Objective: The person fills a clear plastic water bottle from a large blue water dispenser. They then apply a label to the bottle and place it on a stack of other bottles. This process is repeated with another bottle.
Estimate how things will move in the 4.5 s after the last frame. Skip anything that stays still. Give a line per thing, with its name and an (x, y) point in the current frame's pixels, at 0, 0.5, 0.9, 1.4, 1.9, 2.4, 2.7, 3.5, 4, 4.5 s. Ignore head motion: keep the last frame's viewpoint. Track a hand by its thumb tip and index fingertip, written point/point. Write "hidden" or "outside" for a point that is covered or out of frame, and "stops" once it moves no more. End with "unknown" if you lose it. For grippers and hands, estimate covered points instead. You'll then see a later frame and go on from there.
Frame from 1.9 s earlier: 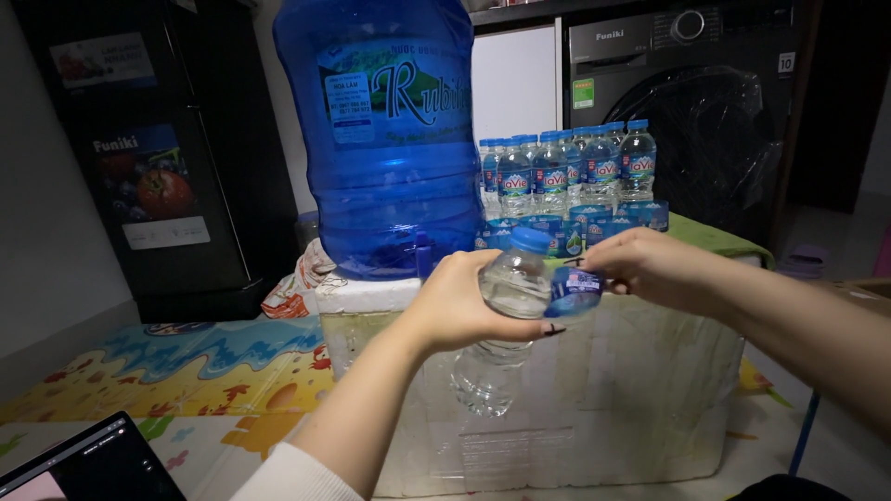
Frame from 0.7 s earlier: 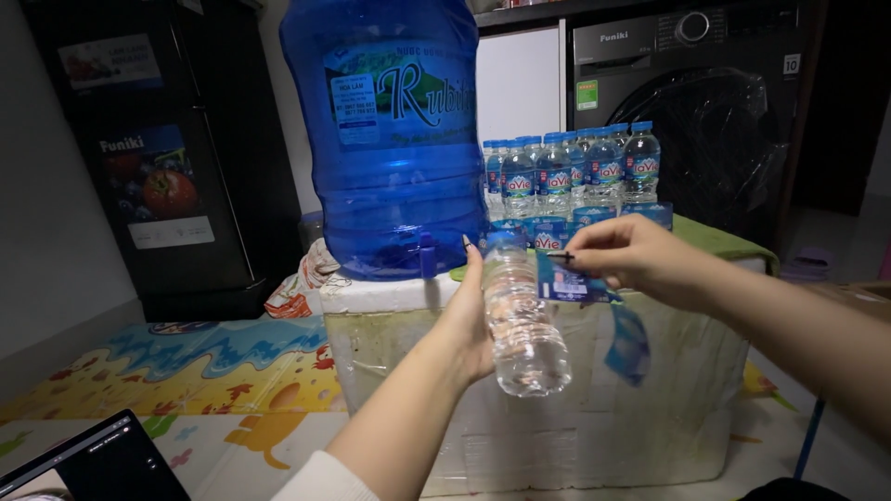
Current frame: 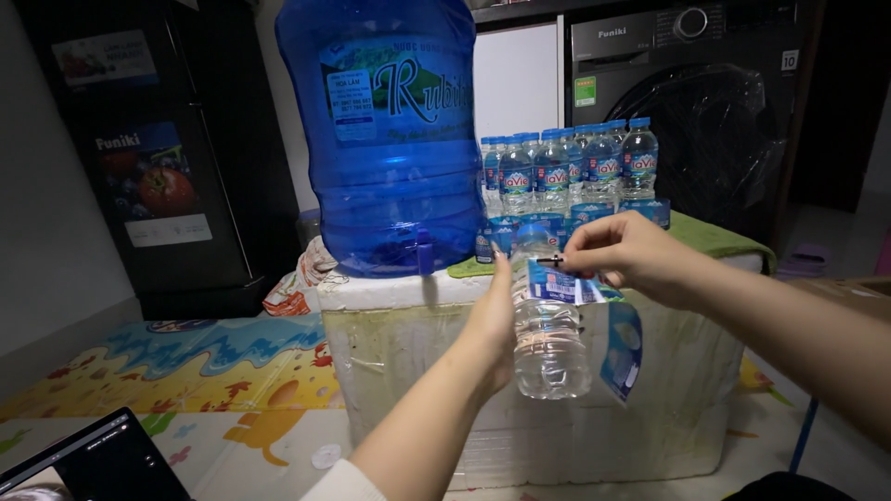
clear plastic water bottle: (547, 315) (550, 313) (545, 300) (545, 299) (546, 307) (539, 304) (536, 306) (535, 291) (543, 274) (544, 281)
blue LaVie bottle label: (601, 296) (606, 294) (590, 282) (589, 281) (584, 286) (577, 283) (574, 282) (576, 270) (573, 263) (565, 258)
left hand: (509, 233)/(541, 261) (541, 255)/(525, 252) (527, 237)/(564, 259) (519, 241)/(560, 276) (521, 241)/(583, 281) (518, 245)/(575, 285) (520, 244)/(574, 286) (498, 227)/(551, 255) (565, 315)/(526, 235) (553, 315)/(519, 254)
right hand: (556, 268)/(563, 267) (565, 264)/(570, 264) (574, 259)/(579, 257) (570, 268)/(577, 249) (575, 270)/(531, 208) (562, 266)/(525, 214) (557, 267)/(519, 220) (553, 252)/(537, 208) (545, 255)/(538, 203) (541, 238)/(541, 207)

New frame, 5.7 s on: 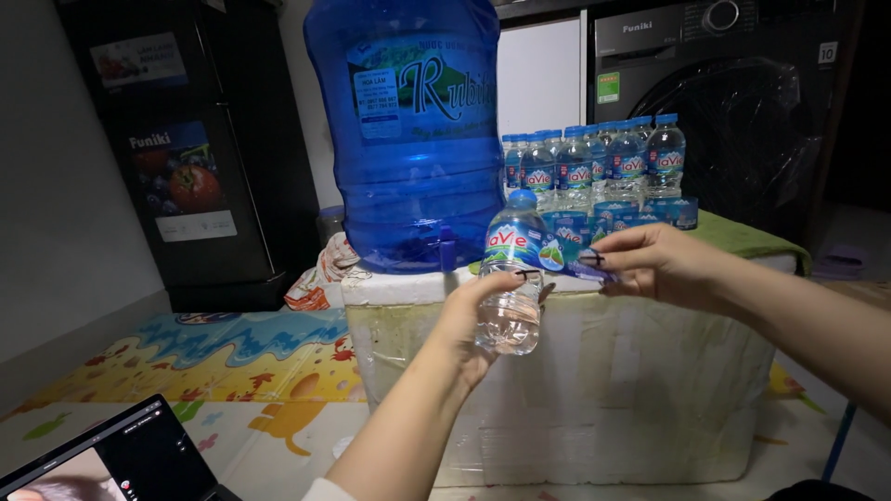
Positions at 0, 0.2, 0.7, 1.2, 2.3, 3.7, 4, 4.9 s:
clear plastic water bottle: (512, 276) (506, 272) (503, 273) (500, 267) (509, 274) (488, 278) (484, 280) (493, 280)
blue LaVie bottle label: (529, 249) (525, 243) (521, 238) (514, 234) (520, 237) (491, 249) (489, 252) (497, 247)
left hand: (521, 281)/(511, 279) (511, 279)/(512, 278) (499, 273)/(517, 275) (482, 264)/(511, 268) (481, 275)/(529, 282) (456, 285)/(525, 269) (455, 292)/(517, 270) (463, 284)/(518, 273)
right hand: (597, 265)/(586, 254) (601, 249)/(588, 237) (591, 244)/(579, 231) (577, 237)/(574, 231) (560, 229)/(560, 226) (528, 246)/(528, 246) (525, 246)/(525, 248) (535, 245)/(532, 247)

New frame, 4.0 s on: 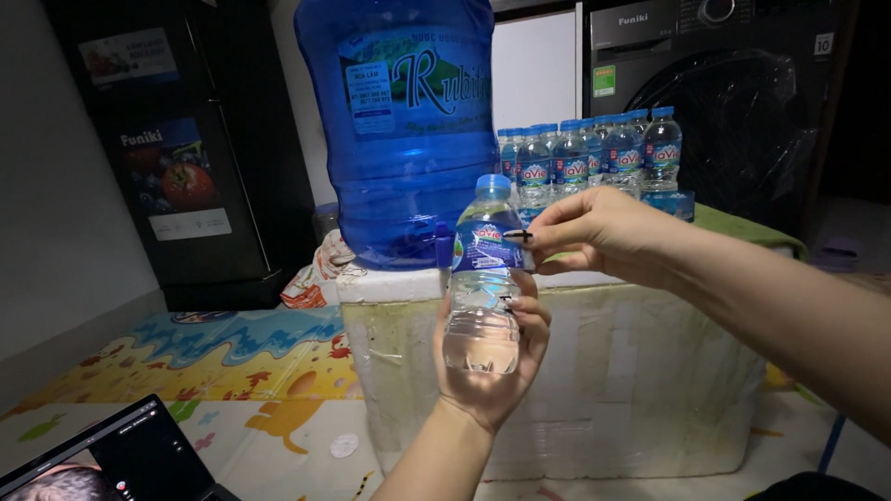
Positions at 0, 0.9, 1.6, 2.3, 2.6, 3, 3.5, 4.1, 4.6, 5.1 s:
clear plastic water bottle: (486, 277) (494, 276) (502, 262) (533, 295) (534, 289) (537, 292) (552, 300) (546, 300) (541, 308) (544, 314)
blue LaVie bottle label: (490, 248) (499, 243) (506, 230) (534, 275) (532, 265) (532, 263) (547, 275) (539, 272) (535, 281) (538, 286)
left hand: (456, 289)/(519, 266) (464, 281)/(520, 269) (463, 268)/(538, 260) (537, 252)/(540, 266) (565, 269)/(555, 284) (564, 267)/(554, 282) (592, 290)/(571, 293) (587, 283)/(574, 285) (564, 291)/(554, 295) (570, 296)/(559, 301)
right hand: (527, 242)/(527, 244) (537, 241)/(533, 243) (521, 220)/(498, 209) (550, 259)/(547, 231) (551, 247)/(550, 227) (558, 205)/(545, 234) (557, 268)/(549, 232) (546, 284)/(532, 244) (547, 273)/(536, 254) (544, 246)/(532, 260)

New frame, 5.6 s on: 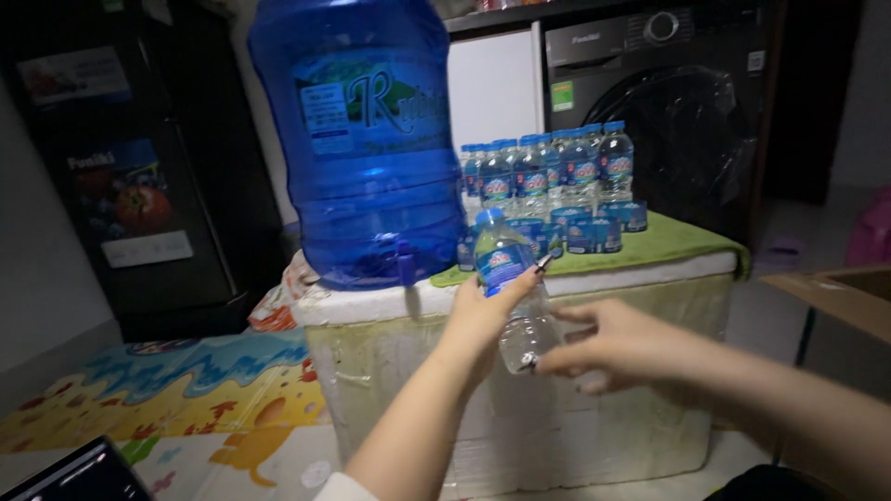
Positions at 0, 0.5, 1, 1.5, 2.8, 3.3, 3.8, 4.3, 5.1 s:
clear plastic water bottle: (514, 292) (619, 192) (590, 147) (604, 121) (573, 173) stops
blue LaVie bottle label: (505, 267) (619, 169) (588, 133) (606, 112) (573, 172) (569, 179) stops
left hand: (552, 269)/(518, 276) (633, 202)/(550, 196) (628, 185)/(592, 187) (586, 139)/(577, 152) (604, 221)/(600, 231) (605, 222)/(603, 228) (605, 217)/(601, 228) (607, 203)/(607, 208) (672, 173)/(681, 172)
right hand: (527, 375)/(548, 321) (600, 250)/(592, 244) (597, 227)/(591, 196) (591, 175)/(611, 156) (577, 211)/(589, 198) (589, 213)/(591, 205) (588, 208)/(591, 203) (594, 201)/(603, 198) (739, 161)/(728, 173)

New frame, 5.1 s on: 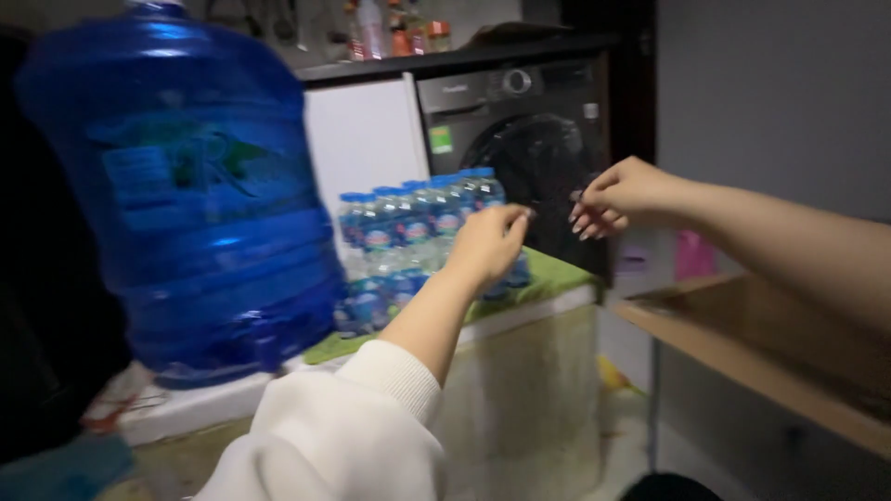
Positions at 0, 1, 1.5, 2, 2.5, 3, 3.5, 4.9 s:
open cardboard box: (773, 383) outside (877, 242) (867, 282) outside (877, 412) (776, 411) (776, 411)
clear plastic water bottle: hidden hidden hidden hidden (848, 278) (814, 307) (652, 269) (255, 462)
blue bottle cap: hidden hidden hidden hidden (797, 201) (820, 219) (633, 167) (84, 391)
left hand: (524, 218)/(533, 215) (729, 192)/(736, 189) (712, 4)/outside (732, 49)/(743, 60) (731, 213)/(721, 211) (733, 242)/(724, 240) (629, 157)/(652, 146) (264, 496)/(281, 400)
right hand: (577, 203)/(570, 213) (743, 329)/(740, 320) (706, 293)/(683, 265) (736, 281)/(720, 269) (850, 310)/(776, 244) (803, 325)/(773, 278) (658, 283)/(607, 240) (204, 327)/(233, 338)

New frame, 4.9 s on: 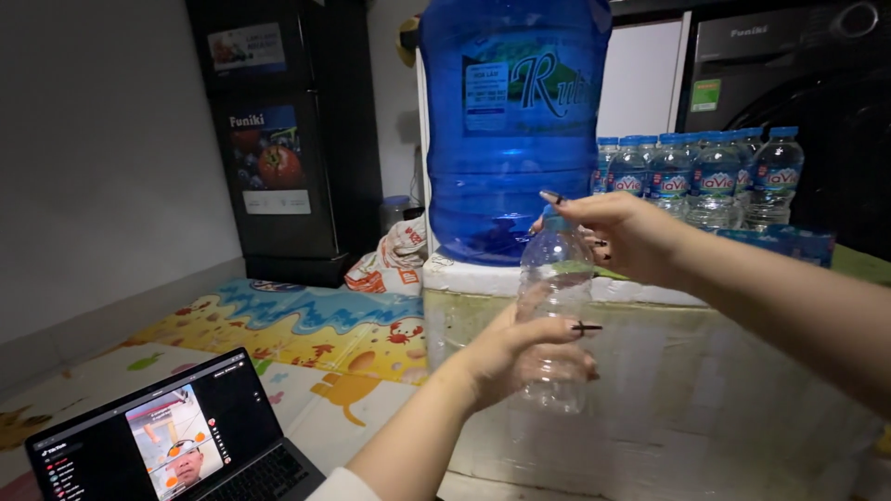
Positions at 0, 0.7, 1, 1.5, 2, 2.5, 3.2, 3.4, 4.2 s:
clear plastic water bottle: (555, 313) (551, 308) (578, 307) (581, 302) (729, 312) (784, 317) (621, 313) (556, 337) (550, 322)
blue bottle cap: (557, 210) (560, 206) (590, 199) (662, 218) (868, 236) (840, 273) (850, 266) stops
left hand: (584, 328)/(562, 284) (556, 319)/(586, 292) (592, 329)/(605, 283) (624, 333)/(576, 276) (790, 351)/(721, 291) (849, 356)/(774, 293) (668, 348)/(617, 296) (594, 362)/(552, 318) (590, 345)/(525, 280)
right hand: (547, 210)/(563, 223) (560, 202)/(542, 218) (592, 196)/(554, 201) (657, 228)/(639, 213) (819, 242)/(845, 234) (811, 269)/(838, 269) (701, 177)/(692, 168) (571, 196)/(561, 192) (551, 224)/(550, 212)

